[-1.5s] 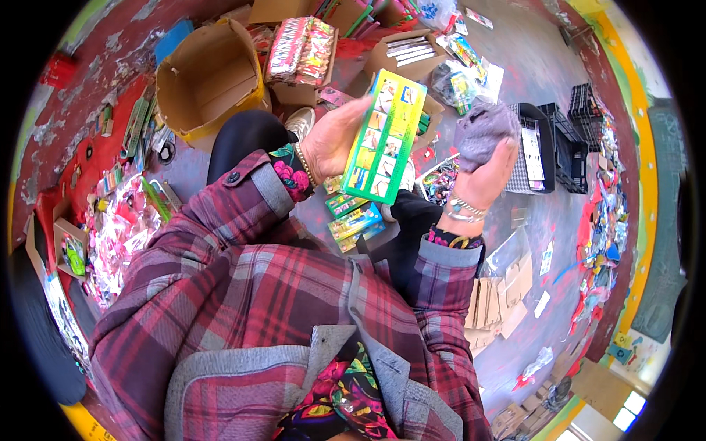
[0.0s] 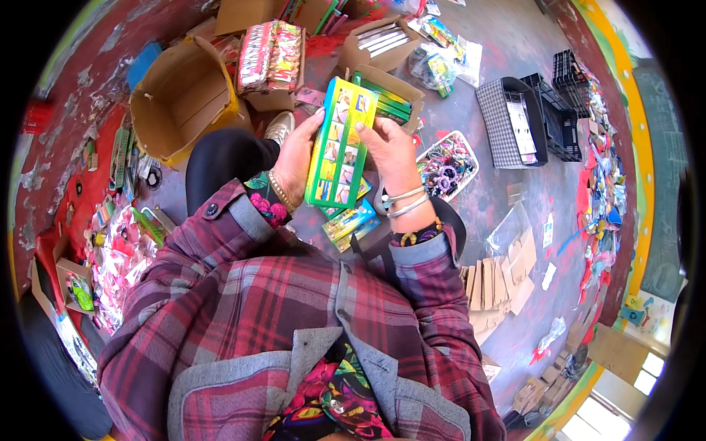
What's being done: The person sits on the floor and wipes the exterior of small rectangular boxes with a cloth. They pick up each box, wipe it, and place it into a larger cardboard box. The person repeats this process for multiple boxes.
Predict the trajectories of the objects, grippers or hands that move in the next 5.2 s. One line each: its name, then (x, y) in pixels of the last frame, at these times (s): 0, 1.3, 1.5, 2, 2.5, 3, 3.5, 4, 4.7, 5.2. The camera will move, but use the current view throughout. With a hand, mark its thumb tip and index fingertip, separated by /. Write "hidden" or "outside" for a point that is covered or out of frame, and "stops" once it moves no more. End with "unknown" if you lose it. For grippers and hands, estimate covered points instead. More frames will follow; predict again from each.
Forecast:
purple-grey cloth: hidden (313, 90) (316, 92) (316, 92) (318, 93) (320, 94) (319, 84) (446, 139) (441, 158) (420, 168)
small green, yellow and blue box: (342, 143) (364, 105) (362, 107) (365, 107) (369, 109) (377, 108) stops
small green, yellow and blue box: hidden (338, 170) (338, 170) (338, 170) (338, 170) (338, 170) (338, 170) (338, 170) (340, 168) (353, 177)
left hand: (324, 113)/(352, 117) (251, 76)/(285, 71) (256, 77)/(289, 75) (260, 79)/(292, 79) (264, 80)/(296, 79) (268, 79)/(300, 80) (280, 78)/(299, 62) (355, 141)/(355, 142) (342, 189)/(333, 159) (351, 178)/(354, 167)
right hand: (360, 126)/(365, 121) (372, 109)/(373, 108) (369, 109)/(370, 109) (377, 116)/(367, 103) (386, 123)/(379, 104) (385, 109)/(391, 110) (332, 109)/(323, 79) (492, 137)/(469, 119) (457, 150)/(452, 132) (449, 156)/(449, 154)

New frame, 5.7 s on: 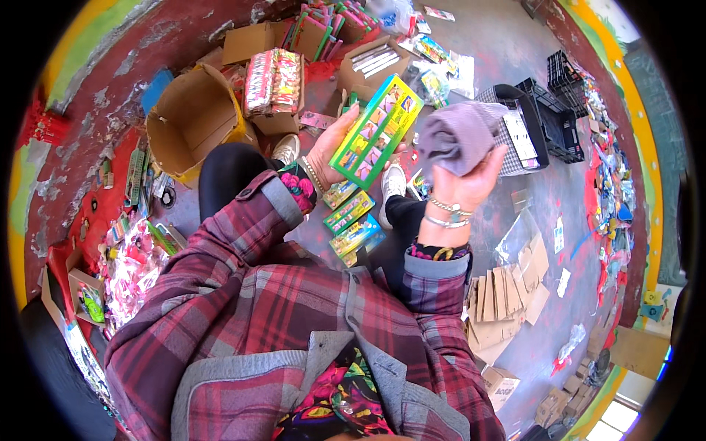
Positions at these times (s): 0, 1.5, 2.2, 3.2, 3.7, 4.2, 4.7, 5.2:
purple-grey cloth: (459, 136) (454, 140) (319, 169) (312, 117) (309, 94) (286, 111) stops
small green, yellow and blue box: (377, 130) (369, 154) (360, 127) (362, 147) (447, 88) (375, 125) (369, 139) (367, 140)
left hand: (354, 103)/(394, 115) (365, 140)/(391, 137) (339, 112)/(375, 129) (343, 122)/(370, 130) (252, 84)/(283, 83) (233, 90)/(260, 86) (237, 89)/(259, 89) (244, 87)/(262, 90)
right hand: (510, 153)/(487, 116) (481, 135)/(467, 119) (336, 207)/(323, 183) (382, 132)/(369, 128) (455, 80)/(452, 73) (383, 130)/(384, 124) (378, 142)/(378, 143) (374, 143)/(374, 142)

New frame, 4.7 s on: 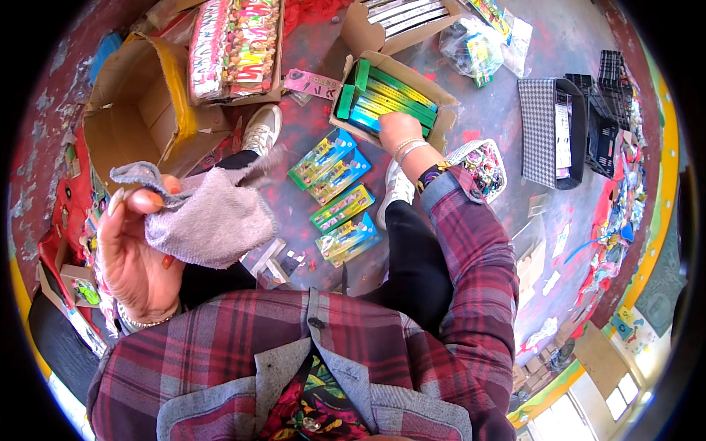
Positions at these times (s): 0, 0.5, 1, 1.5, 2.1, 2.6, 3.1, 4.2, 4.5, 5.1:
purple-grey cloth: (210, 215) (214, 219) (215, 222) (229, 247) (476, 269) (509, 283) (504, 278) (500, 311) (366, 371) (341, 321)
small green, yellow and blue box: (375, 122) (371, 123) (379, 127) (381, 132) (385, 141) (385, 141) (385, 141) hidden hidden hidden
small green, yellow and blue box: (322, 159) (322, 159) (322, 159) (322, 159) (322, 159) (322, 159) (328, 150) (386, 221) (423, 273) (369, 250)
left hand: (109, 203)/(141, 201) (113, 212)/(144, 214) (118, 214)/(151, 211) (161, 228)/(199, 213) (273, 203)/(297, 189) (312, 182)/(301, 169) (317, 172)/(312, 140) (328, 218)/(412, 219) (328, 292)/(404, 300) (308, 248)/(378, 268)
right hand: (387, 131)/(387, 129) (381, 129)/(381, 125) (396, 137)/(398, 135) (330, 199)/(308, 145) (525, 287)/(512, 246) (546, 298)/(546, 272) (539, 290)/(537, 260) (532, 333)/(540, 303) (346, 377)/(357, 364) (342, 328)/(328, 316)

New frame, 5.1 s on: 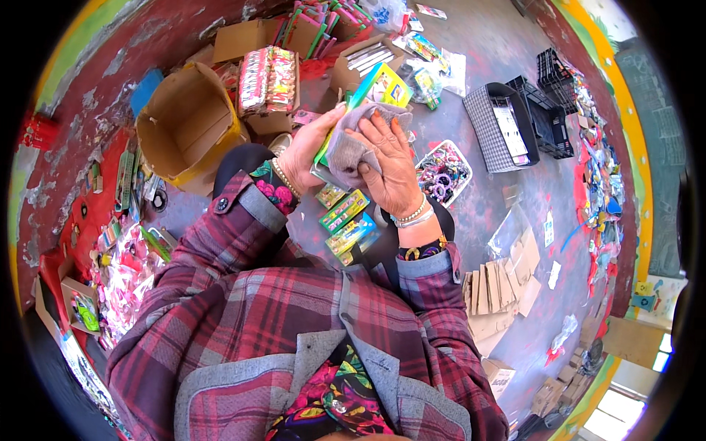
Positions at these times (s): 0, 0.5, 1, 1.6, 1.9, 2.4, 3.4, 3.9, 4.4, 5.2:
purple-grey cloth: (359, 143) (341, 146) (422, 169) (405, 170) (390, 171) (353, 141) (361, 184) (382, 191) (393, 188) (388, 193)
small green, yellow and blue box: (366, 112) (369, 128) (366, 138) (377, 152) (360, 152) (352, 144) (356, 139) (367, 141) (354, 148) (344, 149)
left hand: (340, 106)/(372, 115) (347, 117)/(374, 127) (349, 121)/(376, 131) (349, 117)/(359, 120) (348, 111)/(377, 127) (340, 109)/(375, 118) (327, 120)/(346, 124) (365, 181)/(359, 109) (360, 176)/(364, 115) (355, 171)/(364, 116)
right hand: (360, 161)/(352, 132) (357, 165)/(359, 131) (441, 139)/(440, 126) (405, 135)/(394, 132) (392, 133)/(381, 129) (360, 172)/(358, 142) (359, 154)/(365, 133) (380, 150)/(373, 142) (405, 145)/(396, 130) (389, 151)/(390, 137)

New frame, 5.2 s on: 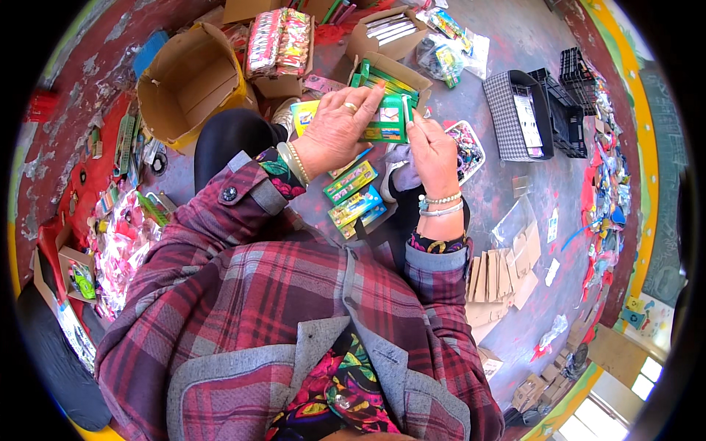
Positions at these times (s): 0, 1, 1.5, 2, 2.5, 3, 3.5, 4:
purple-grey cloth: (402, 171) (398, 176) (397, 176) (396, 178) (391, 166) (403, 164) (375, 82) (339, 62)
small green, yellow and blue box: (359, 119) (357, 117) (375, 131) (385, 137) (368, 116) (364, 143) (379, 143) (372, 112)
left hand: (368, 143)/(384, 85) (369, 139)/(380, 84) (376, 150)/(394, 98) (376, 173)/(398, 101) (380, 143)/(377, 77) (381, 123)/(382, 94) (383, 120)/(394, 108) (357, 79)/(368, 69)
right hand: (408, 126)/(409, 112) (398, 125)/(408, 106) (401, 136)/(395, 106) (408, 121)/(398, 104) (390, 126)/(404, 102) (423, 114)/(412, 104) (437, 98)/(395, 88) (379, 120)/(380, 101)

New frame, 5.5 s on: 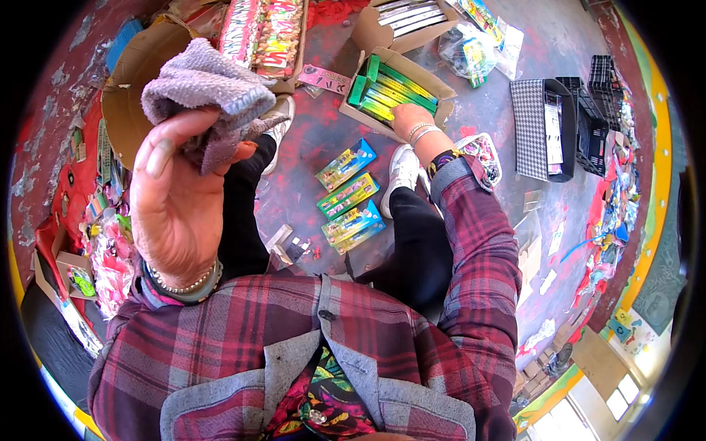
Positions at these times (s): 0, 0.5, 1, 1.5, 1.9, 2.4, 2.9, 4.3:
purple-grey cloth: (210, 97) (229, 101) (312, 108) (489, 220) (504, 221) (505, 230) (487, 225) (508, 235)
small green, yellow and blue box: (386, 111) (383, 111) (400, 118) (400, 118) (400, 118) (400, 118) (400, 118) hidden
small green, yellow and blue box: (346, 164) (346, 164) (346, 164) (346, 164) (346, 164) (355, 159) (353, 160) (391, 212)
left hand: (140, 161)/(192, 110) (163, 155)/(213, 113) (254, 122)/(322, 84) (384, 183)/(403, 165) (339, 166)/(331, 157) (347, 174)/(349, 142) (344, 165)/(345, 146) (374, 159)/(439, 194)
right hand: (393, 123)/(397, 117) (391, 123)/(396, 117) (372, 158)/(373, 92) (530, 234)/(522, 208) (538, 249)/(536, 228) (548, 250)/(542, 217) (529, 237)/(524, 215) (545, 260)/(545, 233)

